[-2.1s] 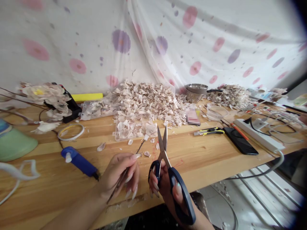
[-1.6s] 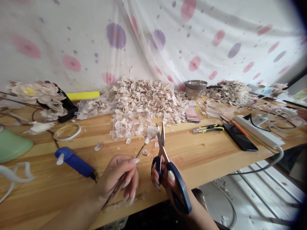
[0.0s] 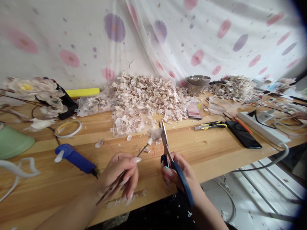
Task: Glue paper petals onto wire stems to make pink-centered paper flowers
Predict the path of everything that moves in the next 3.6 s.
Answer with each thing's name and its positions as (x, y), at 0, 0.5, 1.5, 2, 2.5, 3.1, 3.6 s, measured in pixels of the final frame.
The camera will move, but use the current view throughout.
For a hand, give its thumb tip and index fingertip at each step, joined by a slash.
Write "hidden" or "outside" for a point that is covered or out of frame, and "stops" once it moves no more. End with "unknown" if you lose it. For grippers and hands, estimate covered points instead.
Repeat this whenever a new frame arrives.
blue-handled scissors: (170, 159) (172, 160) (174, 160) (175, 161) (177, 162) (182, 165) (190, 170)
right hand: (163, 169)/(167, 165) (166, 170)/(171, 167) (169, 170)/(174, 167) (168, 172)/(175, 167) (172, 171)/(177, 168) (177, 175)/(183, 171) (181, 186)/(191, 177)

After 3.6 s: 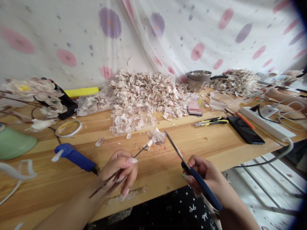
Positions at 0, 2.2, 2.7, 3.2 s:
blue-handled scissors: (188, 167) (192, 148) stops
pink-centered paper flower on a wire stem: (157, 136) (166, 207) (166, 201) (168, 201)
right hand: (180, 183)/(190, 174) outside/(152, 211) outside/(152, 203) outside/(162, 210)

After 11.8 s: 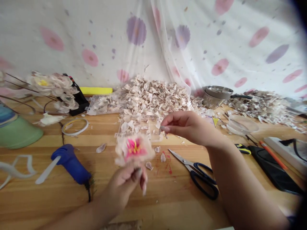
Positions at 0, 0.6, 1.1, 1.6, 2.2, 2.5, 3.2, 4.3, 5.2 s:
pink-centered paper flower on a wire stem: (134, 150) (174, 194) (168, 195) (168, 195) (168, 195) (168, 195) (168, 195) (168, 195) (173, 195)
left hand: (143, 169)/(146, 183) (140, 170)/(153, 171) (143, 157)/(143, 149) (135, 160)/(134, 167) (140, 180)/(137, 195) (138, 182)/(136, 195) (140, 182)/(139, 199) (148, 182)/(137, 197) (147, 173)/(150, 168)
right hand: (161, 129)/(162, 131) (164, 130)/(164, 132) (147, 148)/(144, 151) (162, 190)/(132, 170) (170, 201)/(140, 191) (169, 199)/(138, 192) (169, 206)/(139, 198) (167, 199)/(144, 194) (157, 133)/(158, 137)

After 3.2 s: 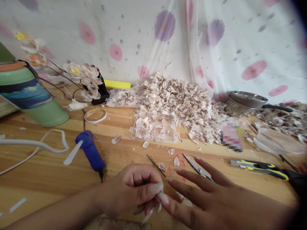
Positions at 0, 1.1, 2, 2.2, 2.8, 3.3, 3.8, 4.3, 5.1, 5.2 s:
small translucent paper petal: hidden hidden hidden hidden hidden hidden (154, 145) (161, 165) (171, 149) (171, 150)
small white paper petal: hidden hidden hidden hidden hidden hidden (145, 147) (156, 171) (160, 152) (160, 151)
left hand: (164, 187)/(156, 204) (170, 188)/(153, 200) (159, 175)/(163, 170) (158, 176)/(164, 171) (156, 174)/(165, 174) (153, 152)/(155, 148) (153, 147)/(153, 159) (164, 165)/(158, 172) (157, 153)/(157, 158) (156, 152)/(156, 158)
right hand: (188, 220)/(156, 203) (186, 212)/(161, 199) (178, 134)/(177, 138) (167, 119)/(165, 120) (162, 117)/(164, 116) (161, 126)/(160, 127) (159, 146)/(155, 144) (154, 159)/(163, 159) (169, 145)/(173, 151) (170, 144)/(173, 150)

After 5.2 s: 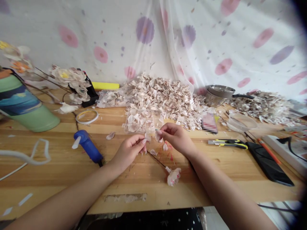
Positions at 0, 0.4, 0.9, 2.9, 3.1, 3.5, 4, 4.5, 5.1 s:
pink-centered paper flower on a wire stem: (174, 177) (174, 177) (173, 177) (156, 152) (156, 153) (156, 152) (155, 148) (149, 139) (146, 131)
small translucent paper petal: (157, 135) (157, 131) (164, 124) (164, 136) (164, 136) (160, 134) (160, 132) (159, 128) (158, 128)
small white paper petal: (148, 137) (145, 145) (141, 135) (141, 135) (141, 135) (141, 135) (141, 135) hidden hidden
left hand: (146, 139)/(147, 145) (144, 146)/(149, 139) (155, 159)/(159, 165) (154, 145)/(144, 154) (154, 143)/(143, 154) (150, 142)/(142, 154) (155, 148)/(148, 149) (157, 149)/(151, 150) (154, 147)/(146, 151)
right hand: (156, 131)/(160, 136) (158, 129)/(160, 134) (166, 122)/(168, 125) (166, 137)/(166, 139) (168, 136)/(167, 140) (171, 133)/(167, 133) (169, 133)/(167, 133) (165, 135)/(165, 127) (164, 141)/(166, 126)

